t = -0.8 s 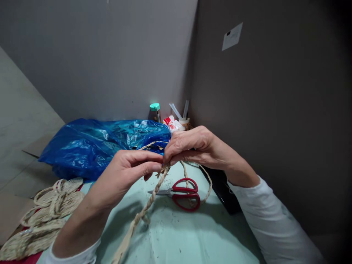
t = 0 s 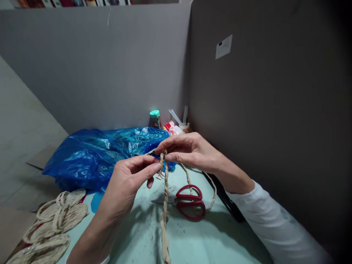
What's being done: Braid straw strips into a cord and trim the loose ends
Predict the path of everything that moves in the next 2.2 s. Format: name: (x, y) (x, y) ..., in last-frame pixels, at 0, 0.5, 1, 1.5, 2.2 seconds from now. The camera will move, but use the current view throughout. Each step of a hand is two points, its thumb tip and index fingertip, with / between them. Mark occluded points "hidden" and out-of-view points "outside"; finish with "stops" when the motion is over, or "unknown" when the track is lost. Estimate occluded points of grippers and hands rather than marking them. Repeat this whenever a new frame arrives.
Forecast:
short braided straw cord: (166, 197) (156, 192) (173, 189) (179, 206) (154, 207)
left hand: (162, 164)/(162, 165) (156, 163)/(157, 165) (148, 165)/(152, 166) (145, 166)/(155, 163) (138, 163)/(145, 170)
right hand: (166, 160)/(158, 153) (163, 157)/(161, 154) (156, 162)/(156, 167) (152, 163)/(156, 182) (136, 176)/(141, 177)

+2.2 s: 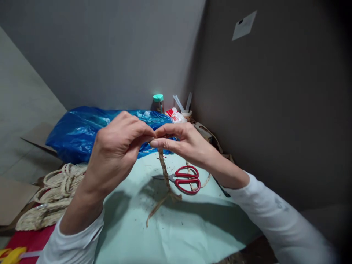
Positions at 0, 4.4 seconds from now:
short braided straw cord: (165, 172) (57, 113)
left hand: (150, 134)/(157, 141) (27, 57)/(24, 54)
right hand: (150, 144)/(152, 148) (146, 138)/(144, 141)

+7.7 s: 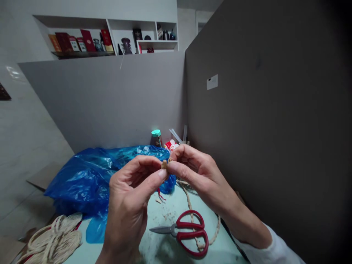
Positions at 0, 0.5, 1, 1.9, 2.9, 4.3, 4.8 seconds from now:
short braided straw cord: (164, 166) (165, 165) (174, 168) (166, 163) (150, 213) (153, 210) (149, 204)
left hand: (167, 169)/(162, 165) (167, 168)/(162, 165) (169, 171)/(169, 168) (168, 163)/(164, 162) (164, 158)/(156, 157) (172, 165)/(167, 158) (162, 159)/(159, 155)
right hand: (167, 163)/(172, 168) (170, 166)/(171, 169) (175, 162)/(177, 168) (171, 164)/(169, 169) (169, 165)/(163, 169) (174, 159)/(177, 159) (173, 162)/(171, 160)

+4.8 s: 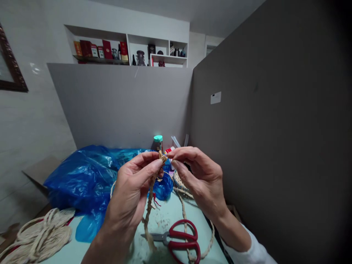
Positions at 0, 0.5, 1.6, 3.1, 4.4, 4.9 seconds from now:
short braided straw cord: (150, 198) (152, 204) (152, 198) (177, 170) (184, 153) (137, 179)
left hand: (166, 159)/(163, 155) (167, 161)/(161, 159) (170, 161)/(166, 161) (180, 174)/(181, 180) (144, 157)/(151, 153) (126, 148)/(130, 138)
right hand: (175, 163)/(174, 161) (170, 164)/(170, 163) (168, 162)/(172, 164) (204, 142)/(205, 142) (255, 162)/(272, 163) unknown

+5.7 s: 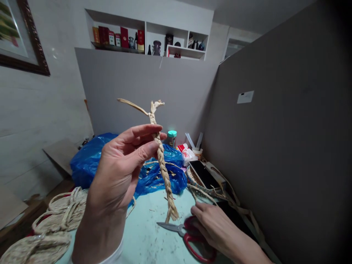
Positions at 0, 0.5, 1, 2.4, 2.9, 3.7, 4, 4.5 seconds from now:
short braided straw cord: (163, 166) (168, 167) (181, 173) (209, 188) (204, 173) (199, 166) (210, 157) (213, 161)
red-handled scissors: (187, 232) (184, 235) (219, 200) (217, 210) (235, 206) (210, 196) (194, 217) (187, 225)
left hand: (164, 142)/(160, 129) (167, 141)/(164, 129) (180, 146)/(177, 137) (206, 161)/(205, 152) (205, 159)/(199, 140) (207, 160)/(200, 149) (212, 165)/(206, 157) (214, 169)/(206, 166)
right hand: (196, 218)/(195, 222) (193, 244)/(189, 238) (214, 212)/(214, 186) (217, 215)/(214, 196) (223, 202)/(226, 192) (211, 203)/(206, 190) (196, 220)/(195, 217) (189, 228)/(188, 227)

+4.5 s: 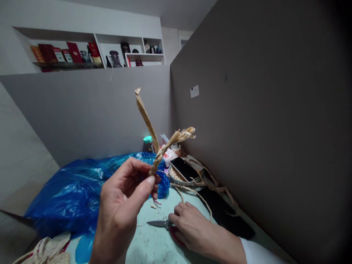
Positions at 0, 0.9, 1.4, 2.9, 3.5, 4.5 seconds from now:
short braided straw cord: (156, 165) (175, 170) (188, 171) (136, 157) (141, 158) (149, 154)
left hand: (157, 172)/(151, 171) (174, 179)/(181, 178) (185, 200)/(190, 198) (148, 171)/(148, 159) (142, 174)/(149, 169) (154, 168)/(149, 155)
right hand: (175, 228)/(175, 228) (188, 135)/(184, 141) (198, 123)/(196, 129) (146, 179)/(142, 181) (151, 178)/(149, 186) (157, 173)/(160, 188)

